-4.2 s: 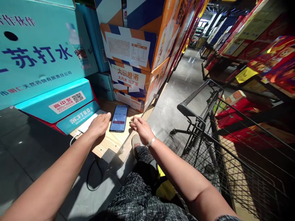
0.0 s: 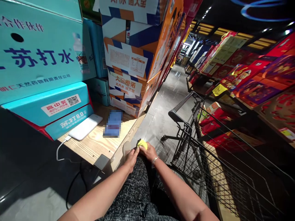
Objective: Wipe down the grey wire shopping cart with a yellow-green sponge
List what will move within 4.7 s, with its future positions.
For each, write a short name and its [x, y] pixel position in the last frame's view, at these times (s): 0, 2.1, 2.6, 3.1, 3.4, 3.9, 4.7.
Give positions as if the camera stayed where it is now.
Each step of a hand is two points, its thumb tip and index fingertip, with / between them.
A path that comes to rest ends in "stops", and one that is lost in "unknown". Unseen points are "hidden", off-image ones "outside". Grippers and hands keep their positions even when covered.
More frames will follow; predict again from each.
yellow-green sponge cloth with grey backing: [142, 145] [199, 156] [185, 159] [197, 153] [214, 175] [204, 175] [179, 161]
grey wire shopping cart: [214, 161] hidden [201, 171] [207, 178] [213, 184] [213, 184] [213, 176]
right hand: [139, 146]/[141, 147] [191, 153]/[185, 141] [179, 160]/[174, 144] [189, 152]/[190, 143] [199, 181]/[200, 160] [200, 191]/[192, 163] [177, 165]/[180, 151]

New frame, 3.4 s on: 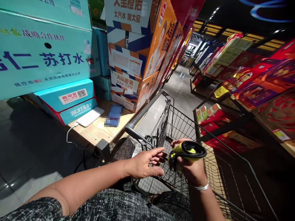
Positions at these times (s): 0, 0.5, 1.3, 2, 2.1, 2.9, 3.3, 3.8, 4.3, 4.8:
yellow-green sponge cloth with grey backing: [187, 152] [180, 153] [165, 146] [165, 143] [165, 142] [173, 117] [156, 133] [134, 126] [158, 157] [165, 148]
grey wire shopping cart: [184, 158] [184, 158] [190, 157] [191, 155] [191, 153] [195, 153] [198, 148] [199, 153] [195, 152] [194, 151]
left hand: [165, 176]/[167, 151] [166, 158]/[167, 156] [159, 149]/[160, 143] [161, 146]/[157, 143] [161, 146]/[158, 142] [158, 141]/[159, 133] [157, 140]/[160, 118] [115, 106]/[138, 110] [140, 124]/[142, 123] [157, 143]/[160, 136]
right hand: [175, 156]/[179, 142] [174, 162]/[174, 146] [164, 150]/[167, 138] [163, 148]/[166, 136] [163, 147]/[166, 135] [168, 120]/[171, 114] [158, 137]/[156, 127] [132, 132]/[126, 128] [154, 164]/[150, 159] [168, 154]/[163, 148]

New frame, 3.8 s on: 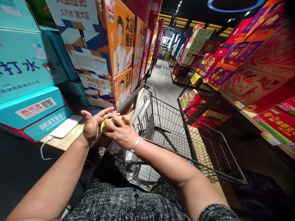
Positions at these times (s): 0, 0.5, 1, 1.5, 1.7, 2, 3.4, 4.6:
yellow-green sponge cloth with grey backing: [111, 125] [142, 148] [146, 138] [153, 141] [136, 143] [151, 158] [191, 148] [177, 148]
grey wire shopping cart: [171, 134] [169, 135] [170, 134] [168, 132] [167, 133] [164, 132] [161, 129] [166, 126]
left hand: [82, 109]/[114, 109] [117, 121]/[120, 120] [137, 135]/[140, 128] [135, 133]/[138, 131] [136, 131]/[136, 131] [135, 128]/[135, 128] [149, 134]/[152, 129] [160, 140]/[163, 135]
right hand: [110, 131]/[103, 128] [139, 155]/[136, 152] [150, 142]/[144, 138] [154, 147]/[149, 141] [137, 151]/[131, 147] [148, 161]/[146, 160] [194, 157]/[191, 145] [175, 152]/[172, 149]

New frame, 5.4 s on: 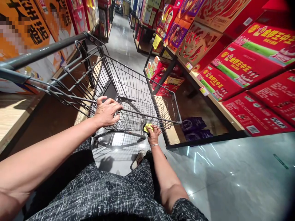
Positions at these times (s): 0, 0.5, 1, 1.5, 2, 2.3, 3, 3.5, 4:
yellow-green sponge cloth with grey backing: [148, 128] [177, 125] [167, 124] [161, 109] [163, 121] [150, 129] [167, 116] [131, 131] [115, 134]
grey wire shopping cart: [127, 101] [128, 103] [133, 96] [132, 90] [134, 86] [135, 85] [132, 93] [130, 95] [129, 98]
left hand: [120, 114]/[122, 110] [129, 118]/[130, 113] [135, 110]/[137, 107] [129, 100]/[131, 95] [152, 113]/[158, 105] [146, 110]/[152, 106] [135, 110]/[132, 107] [128, 118]/[128, 120] [117, 116]/[119, 117]
right hand: [151, 132]/[147, 128] [173, 128]/[176, 124] [170, 122]/[176, 118] [161, 118]/[162, 107] [165, 126]/[162, 121] [153, 131]/[149, 130] [172, 129]/[167, 116] [134, 136]/[128, 133] [114, 141]/[107, 138]

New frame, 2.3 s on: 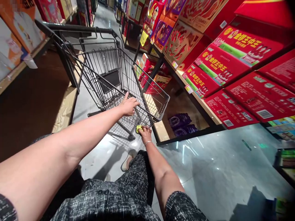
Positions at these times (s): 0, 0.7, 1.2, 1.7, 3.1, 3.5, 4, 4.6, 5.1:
yellow-green sponge cloth with grey backing: [139, 129] [155, 116] [117, 135] [99, 139] [102, 134] [97, 142] [78, 131] [98, 141] [92, 149]
grey wire shopping cart: [121, 85] [116, 93] [115, 96] [113, 98] [101, 102] [98, 100] [97, 99] [96, 98] [94, 96]
left hand: [134, 111]/[139, 106] [121, 112]/[118, 108] [114, 121]/[113, 123] [100, 119]/[103, 120] [76, 125]/[86, 124] [79, 129]/[90, 123] [70, 118]/[84, 115] [69, 116]/[73, 120] [82, 120]/[91, 126]
right hand: [142, 131]/[138, 130] [160, 128]/[155, 116] [120, 141]/[112, 138] [99, 147]/[89, 146] [103, 141]/[94, 139] [102, 148]/[95, 147] [86, 138]/[74, 134] [101, 148]/[93, 146] [95, 151]/[89, 151]

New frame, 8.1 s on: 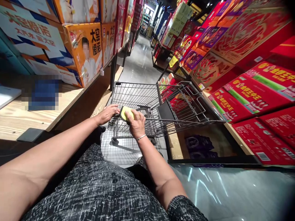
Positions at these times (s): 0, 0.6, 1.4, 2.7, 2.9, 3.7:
yellow-green sponge cloth with grey backing: [127, 114] [167, 117] [129, 125] [129, 132] [129, 122] [160, 120]
grey wire shopping cart: [153, 109] [152, 110] [153, 110] [150, 112] [150, 111] [148, 112]
left hand: [117, 110]/[120, 114] [120, 115]/[123, 112] [115, 109]/[118, 112] [124, 116]/[128, 110] [122, 115]/[127, 110] [132, 123]/[138, 114]
right hand: [130, 121]/[124, 114] [165, 124]/[168, 115] [131, 128]/[127, 125] [129, 135]/[126, 133] [130, 126]/[127, 122] [160, 129]/[160, 119]

